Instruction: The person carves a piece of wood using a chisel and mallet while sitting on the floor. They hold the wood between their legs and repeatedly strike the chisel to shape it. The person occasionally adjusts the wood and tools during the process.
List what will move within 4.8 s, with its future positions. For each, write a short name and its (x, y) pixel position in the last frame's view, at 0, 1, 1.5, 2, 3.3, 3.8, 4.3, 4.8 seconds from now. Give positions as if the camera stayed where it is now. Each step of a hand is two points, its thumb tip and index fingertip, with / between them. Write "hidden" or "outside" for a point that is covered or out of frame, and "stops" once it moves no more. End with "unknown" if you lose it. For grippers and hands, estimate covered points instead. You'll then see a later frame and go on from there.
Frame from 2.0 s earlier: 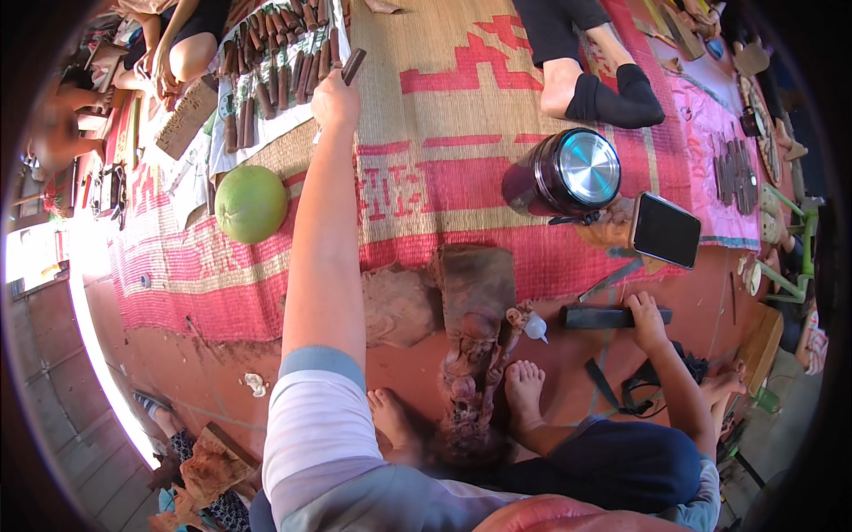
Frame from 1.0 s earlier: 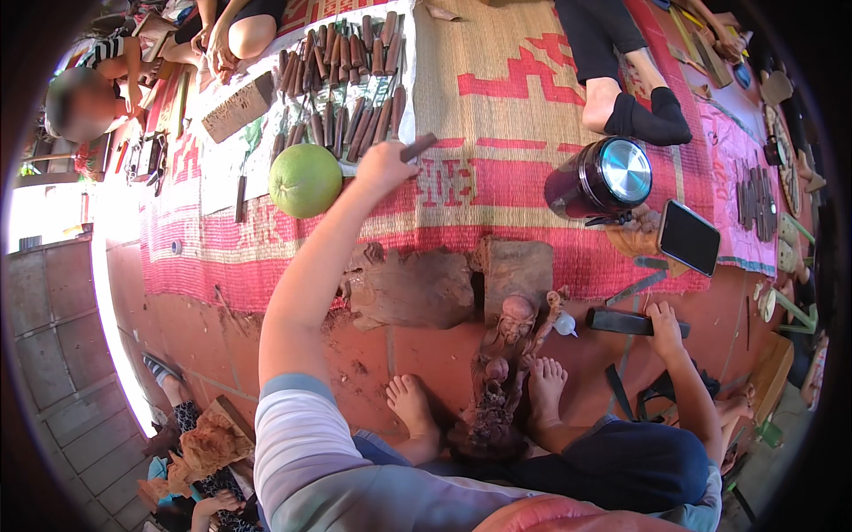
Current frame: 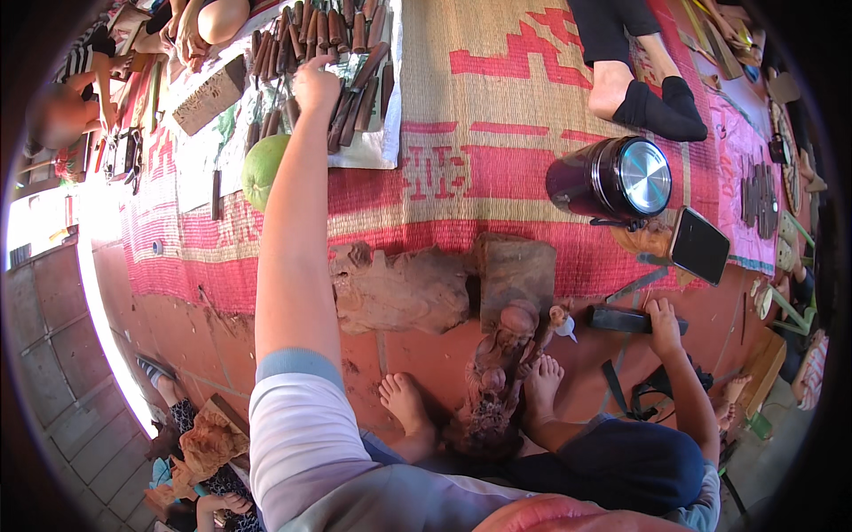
dark wooden mallet bar: (635, 321) (635, 321) (635, 321) (635, 321) (635, 321) (635, 321) (652, 328) (637, 340)
thin chisel with a round brown handle: hidden hidden hidden hidden hidden (286, 36) (235, 136) (439, 367)
left hand: (323, 75)/(329, 59) (298, 66)/(296, 46) (302, 69)/(292, 71) (309, 59)/(299, 57) (349, 44)/(325, 53) (302, 36)/(296, 57) (213, 61)/(245, 54) (468, 348)/(462, 341)

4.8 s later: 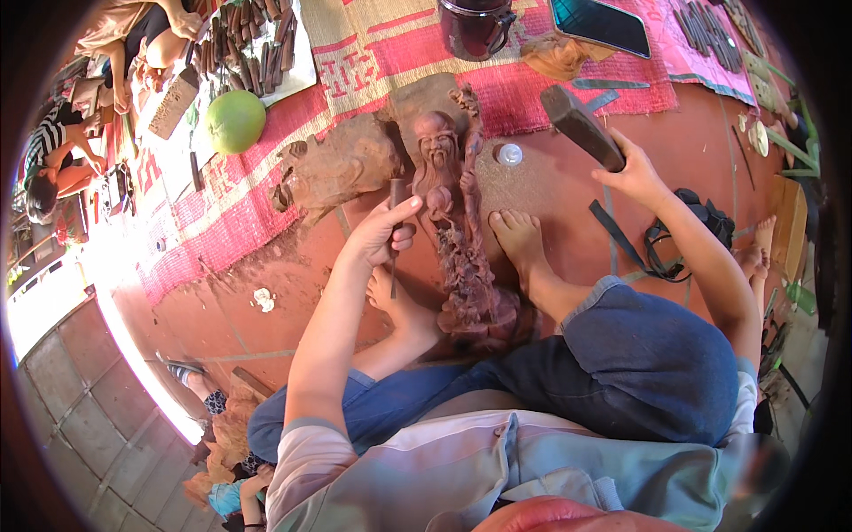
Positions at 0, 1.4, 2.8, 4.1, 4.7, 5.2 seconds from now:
dark wooden mallet bar: (583, 129) (436, 151) (539, 125) (472, 112) (411, 126) (394, 114)
carved wooden statue of a bearded man: (459, 233) (431, 249) stops
thin chisel with a round brown handle: (395, 229) (383, 248) (281, 183) (326, 188) (258, 180) (263, 175)
left hand: (413, 196)/(413, 200) (406, 239)/(406, 241) (295, 185)/(270, 160) (364, 173)/(354, 169) (347, 171)/(342, 161) (358, 169)/(352, 162)
right hand: (604, 169)/(595, 144) (458, 196)/(438, 183) (566, 175)/(544, 155) (554, 132)/(534, 84) (532, 100)/(484, 59) (526, 84)/(480, 31)

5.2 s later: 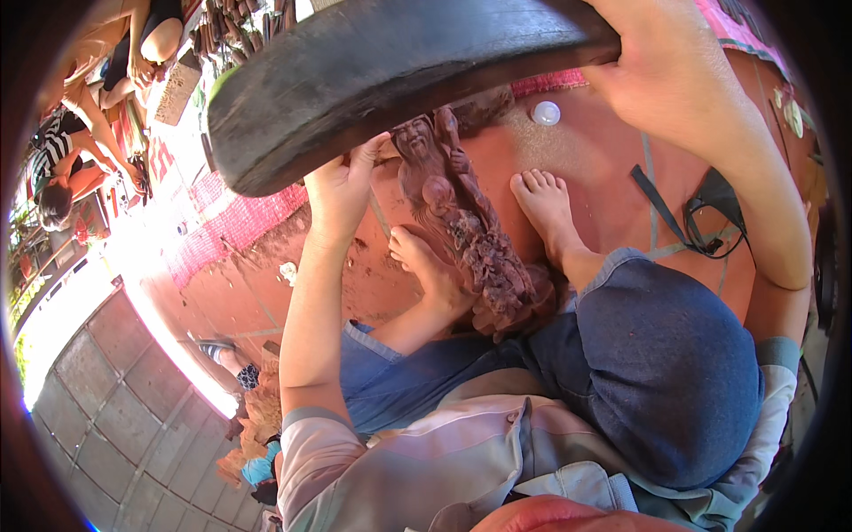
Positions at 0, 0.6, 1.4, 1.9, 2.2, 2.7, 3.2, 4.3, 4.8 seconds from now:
dark wooden mallet bar: (406, 73) (427, 71) (498, 72) (567, 132) (564, 123) (584, 172) (606, 222) (633, 217) (597, 219)
thin chisel with a round brown handle: (271, 153) (276, 146) (343, 152) (489, 242) (461, 207) (450, 192) (447, 200) (451, 205) (435, 227)
left hand: (376, 136)/(368, 129) (381, 132)/(377, 131) (387, 165)/(373, 125) (545, 329)/(532, 277) (526, 271)/(494, 245) (527, 249)/(492, 238) (519, 244)/(495, 238) (489, 196)/(474, 219) (457, 209)/(443, 232)
right hand: (572, 34)/outside (575, 32)/outside (589, 62)/(561, 18) (613, 165)/(604, 131) (608, 155)/(600, 122) (611, 159)/(600, 128) (604, 174)/(597, 145) (622, 163)/(613, 136) (602, 158)/(592, 130)

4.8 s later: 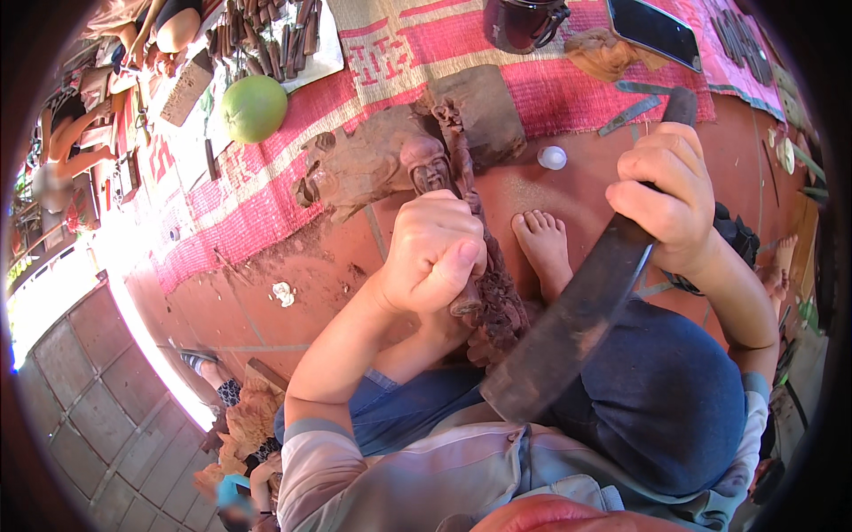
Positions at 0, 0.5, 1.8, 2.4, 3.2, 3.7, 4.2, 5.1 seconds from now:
dark wooden mallet bar: (607, 269) (588, 251) (611, 273) (596, 261) (612, 273) (609, 264) (596, 249) (584, 250)
thin chisel with a round brown handle: (455, 266) (463, 265) (453, 257) (430, 261) (458, 264) (469, 266) (467, 260) (460, 255)
left hand: (480, 252)/(460, 270) (510, 300)/(494, 294) (480, 245)/(475, 268) (475, 292)/(465, 289) (477, 262)/(481, 272) (491, 259)/(493, 273) (486, 252)/(491, 267) (504, 279)/(483, 284)
right hand: (615, 213)/(611, 189) (599, 218)/(592, 200) (606, 212)/(599, 186) (602, 207)/(598, 186) (599, 219)/(595, 191) (612, 221)/(607, 193) (611, 198)/(610, 171) (592, 214)/(587, 196)

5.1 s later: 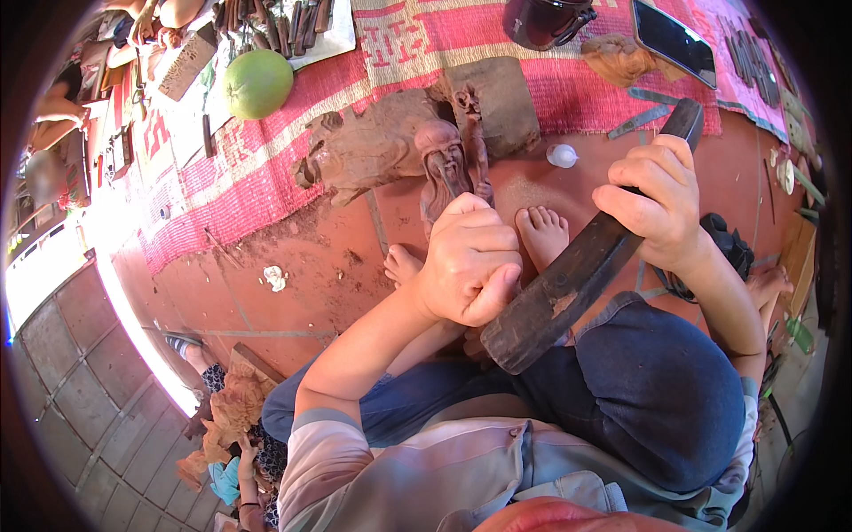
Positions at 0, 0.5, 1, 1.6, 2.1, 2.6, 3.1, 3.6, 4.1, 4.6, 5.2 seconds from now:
dark wooden mallet bar: (599, 249) (599, 257) (584, 251) (587, 249) (626, 89) (623, 95) (586, 96) (518, 108) (515, 115) (522, 115) (534, 117)
thin chisel with a round brown handle: (473, 246) (475, 251) (459, 256) (454, 267) (334, 162) (343, 157) (340, 156) (364, 199) (341, 155) (347, 161) (364, 157)
left hand: (517, 273)/(494, 278) (515, 270)/(494, 277) (480, 256)/(479, 270) (494, 264)/(485, 277) (245, 119)/(296, 189) (253, 121)/(313, 173) (268, 112)/(325, 174) (320, 148)/(389, 185) (279, 110)/(347, 158) (293, 112)/(362, 123) (340, 93)/(373, 180)
right hand: (608, 214)/(606, 196) (608, 217)/(606, 196) (611, 206)/(602, 182) (603, 208)/(604, 189) (627, 162)/(629, 100) (627, 162)/(629, 96) (618, 159)/(613, 100) (607, 142)/(603, 71) (622, 136)/(606, 73) (625, 132)/(611, 78) (628, 136)/(618, 87)

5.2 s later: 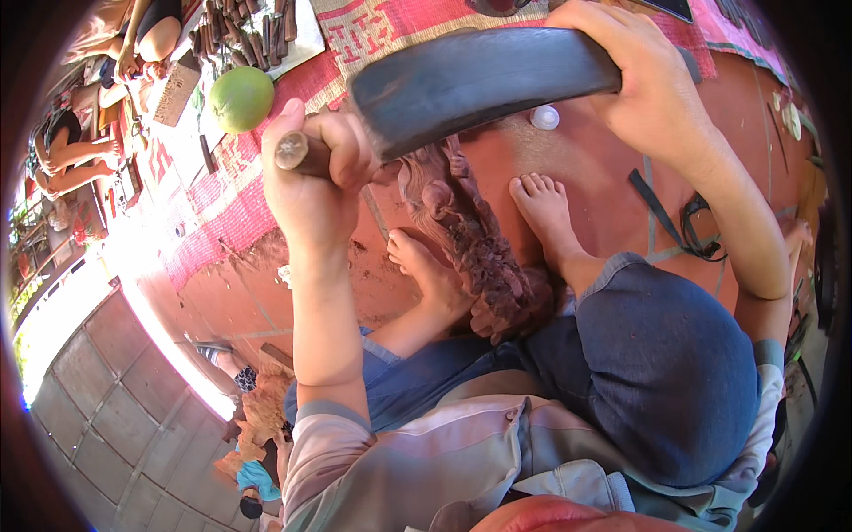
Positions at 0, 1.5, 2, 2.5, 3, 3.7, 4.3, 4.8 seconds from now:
dark wooden mallet bar: (482, 80) (571, 181) (569, 208) (596, 209) (577, 192) (570, 210) (566, 210) (563, 210)
thin chisel with a round brown handle: (314, 154) (448, 194) (449, 198) (449, 216) (446, 220) stops
left hand: (282, 102)/(326, 173) (525, 252)/(512, 235) (514, 261)/(498, 245) (502, 221)/(485, 236) (482, 224)/(466, 237) (496, 253)/(480, 253) (498, 249)/(482, 247) (498, 246)/(481, 245)
right hand: (591, 81)/(563, 30) (584, 152)/(581, 133) (579, 163)/(572, 148) (598, 158)/(590, 151) (581, 158)/(568, 153) (575, 170)/(562, 163) unknown

